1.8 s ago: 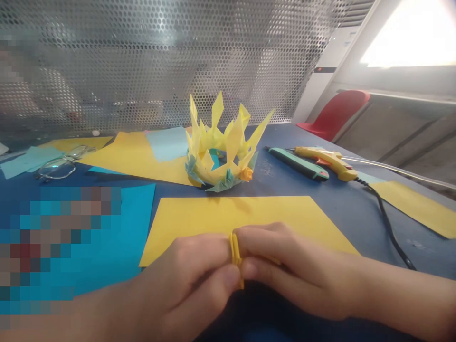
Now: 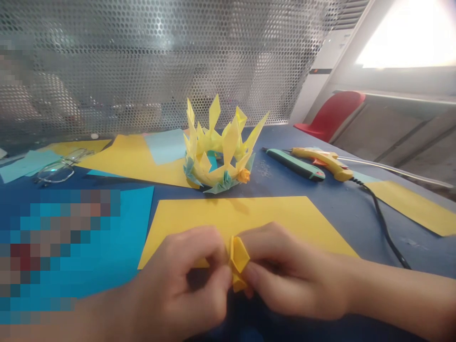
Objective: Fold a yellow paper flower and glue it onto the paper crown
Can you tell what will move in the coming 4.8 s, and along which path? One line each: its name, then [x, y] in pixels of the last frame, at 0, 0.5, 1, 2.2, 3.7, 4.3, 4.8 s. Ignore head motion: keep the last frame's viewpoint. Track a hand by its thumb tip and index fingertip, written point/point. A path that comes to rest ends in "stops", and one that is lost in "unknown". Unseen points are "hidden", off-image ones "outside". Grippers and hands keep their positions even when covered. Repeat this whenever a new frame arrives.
small yellow folded paper flower: [239, 261] [238, 239] [235, 237] [223, 222] [224, 224] [220, 233] [225, 237]
left hand: [221, 264]/[220, 286] [218, 237]/[236, 257] [231, 247]/[232, 250] [226, 225]/[202, 231] [228, 213]/[220, 212] [227, 221]/[215, 211] [226, 230]/[222, 202]
right hand: [243, 277]/[258, 298] [238, 249]/[251, 276] [236, 259]/[261, 265] [222, 229]/[235, 234] [242, 226]/[238, 239] [236, 247]/[233, 252] [231, 255]/[227, 250]

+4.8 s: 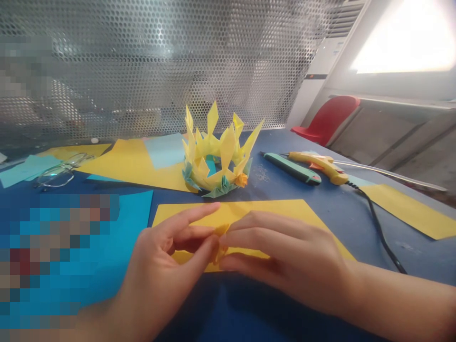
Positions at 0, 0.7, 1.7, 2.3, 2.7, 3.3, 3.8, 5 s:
small yellow folded paper flower: [221, 241] [218, 236] [218, 234] [213, 227] [215, 233] [217, 238] [216, 252] [218, 233]
left hand: [222, 235]/[219, 207] [225, 226]/[207, 217] [216, 225]/[219, 216] [207, 219]/[219, 215] [207, 215]/[223, 221] [211, 231]/[227, 223] [239, 269]/[228, 283] [233, 249]/[228, 215]
right hand: [227, 259]/[223, 254] [221, 255]/[226, 249] [232, 231]/[224, 239] [230, 229]/[222, 238] [234, 237]/[234, 254] [236, 246]/[234, 265] [237, 255]/[230, 263] [231, 224]/[234, 237]

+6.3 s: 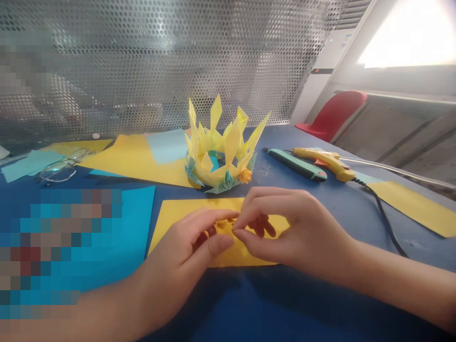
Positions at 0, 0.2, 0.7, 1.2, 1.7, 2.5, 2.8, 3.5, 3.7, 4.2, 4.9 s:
left hand: [239, 229]/[248, 214] [240, 236]/[249, 204] [236, 221]/[233, 217] [240, 230]/[233, 218] [227, 214]/[239, 217] [230, 213]/[224, 229] [242, 238]/[235, 213] [230, 216]/[227, 215] [233, 219]/[233, 221] [240, 221]/[254, 213] [236, 225]/[236, 250]
right hand: [239, 228]/[239, 240] [235, 230]/[234, 240] [236, 232]/[232, 243] [241, 232]/[239, 245] [240, 233]/[236, 246] [240, 229]/[241, 239] [231, 225]/[239, 229] [241, 228]/[239, 237] [242, 227]/[239, 235] [242, 218]/[241, 228] [244, 220]/[242, 236]

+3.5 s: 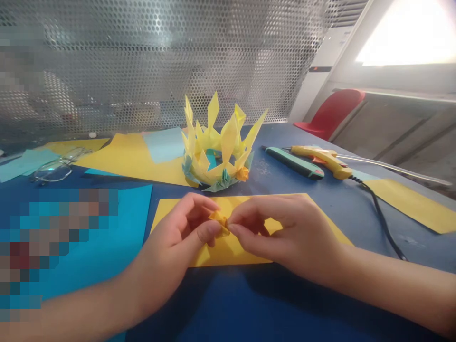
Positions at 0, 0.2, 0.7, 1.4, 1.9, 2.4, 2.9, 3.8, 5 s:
small yellow folded paper flower: [220, 222] [222, 225] [223, 220] [224, 226] [226, 236] [227, 238] [222, 224] [223, 215] [223, 230]
left hand: [224, 214]/[223, 213] [228, 217]/[229, 219] [235, 219]/[249, 211] [231, 223]/[231, 248] [232, 224]/[227, 264] [233, 225]/[223, 266] [231, 219]/[226, 199] [219, 204]/[232, 200] [239, 240]/[229, 220]
right hand: [236, 225]/[234, 234] [238, 224]/[234, 232] [238, 216]/[236, 226] [239, 218]/[237, 233] [234, 230]/[236, 243] [236, 241]/[236, 250] [229, 233]/[219, 219] [228, 225]/[231, 220] [233, 239]/[232, 246]

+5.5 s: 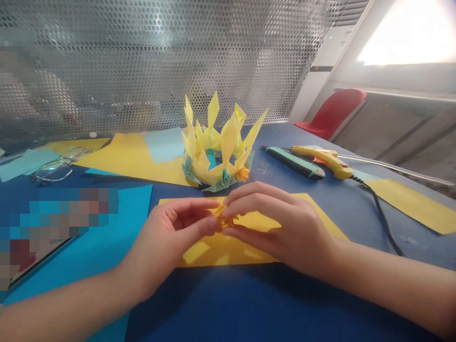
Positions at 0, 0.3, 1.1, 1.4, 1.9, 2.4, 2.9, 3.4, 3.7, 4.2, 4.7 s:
small yellow folded paper flower: [223, 216] [222, 213] [219, 207] [221, 211] [221, 227] [224, 228] [226, 222] [223, 222] [223, 224] [225, 231] [226, 238]
left hand: [229, 216]/[226, 206] [218, 204]/[223, 201] [224, 214]/[220, 198] [223, 209]/[224, 202] [225, 208]/[224, 214] [228, 214]/[227, 224] [229, 233]/[241, 212] [224, 227]/[235, 229] [223, 224]/[227, 242] [230, 228]/[219, 255] [227, 227]/[212, 267]
right hand: [226, 226]/[226, 222] [225, 222]/[229, 213] [231, 206]/[231, 213] [234, 212]/[234, 219] [245, 238]/[223, 235] [244, 228]/[234, 240] [239, 212]/[242, 224] [243, 230]/[237, 236] [244, 231]/[234, 242] [250, 234]/[240, 249] [249, 239]/[240, 255]

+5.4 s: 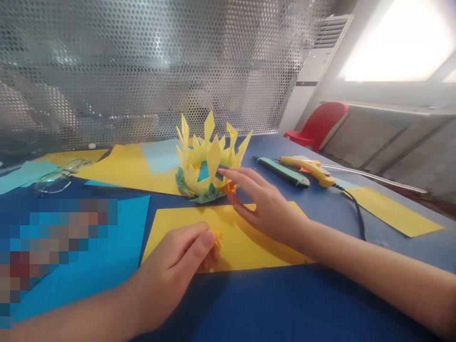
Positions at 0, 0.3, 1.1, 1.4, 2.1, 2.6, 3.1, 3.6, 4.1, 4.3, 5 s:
small yellow folded paper flower: [217, 241] [220, 230] [223, 241] [223, 245] [221, 249] [222, 247] [211, 239] [217, 243] [220, 241] [221, 243] [217, 237]
yellow paper crown with teal flowers: [209, 171] [209, 173] [221, 190] [213, 183] stops
yellow hot glue gun: [311, 169] [311, 169] [311, 169] [311, 169] [311, 169] [311, 169] [311, 169] [309, 167] [326, 122] [319, 122] [259, 162]
left hand: [217, 227]/[215, 262] [222, 231]/[225, 250] [223, 248]/[221, 239] [222, 253]/[222, 244] [221, 257]/[223, 249] [222, 255]/[223, 244] [223, 247]/[219, 236] [224, 251]/[225, 235] [220, 247]/[222, 236] [222, 248]/[226, 238] [219, 242]/[223, 232]
right hand: [234, 196]/[216, 174] [227, 215]/[208, 191] [267, 153]/[263, 172] [241, 123]/[245, 106] [208, 137]/[214, 143] [270, 127]/[275, 122] [310, 162]/[311, 160] [308, 170]/[307, 169] [312, 133]/[309, 131] [312, 139]/[312, 131] [267, 181]/[278, 163]

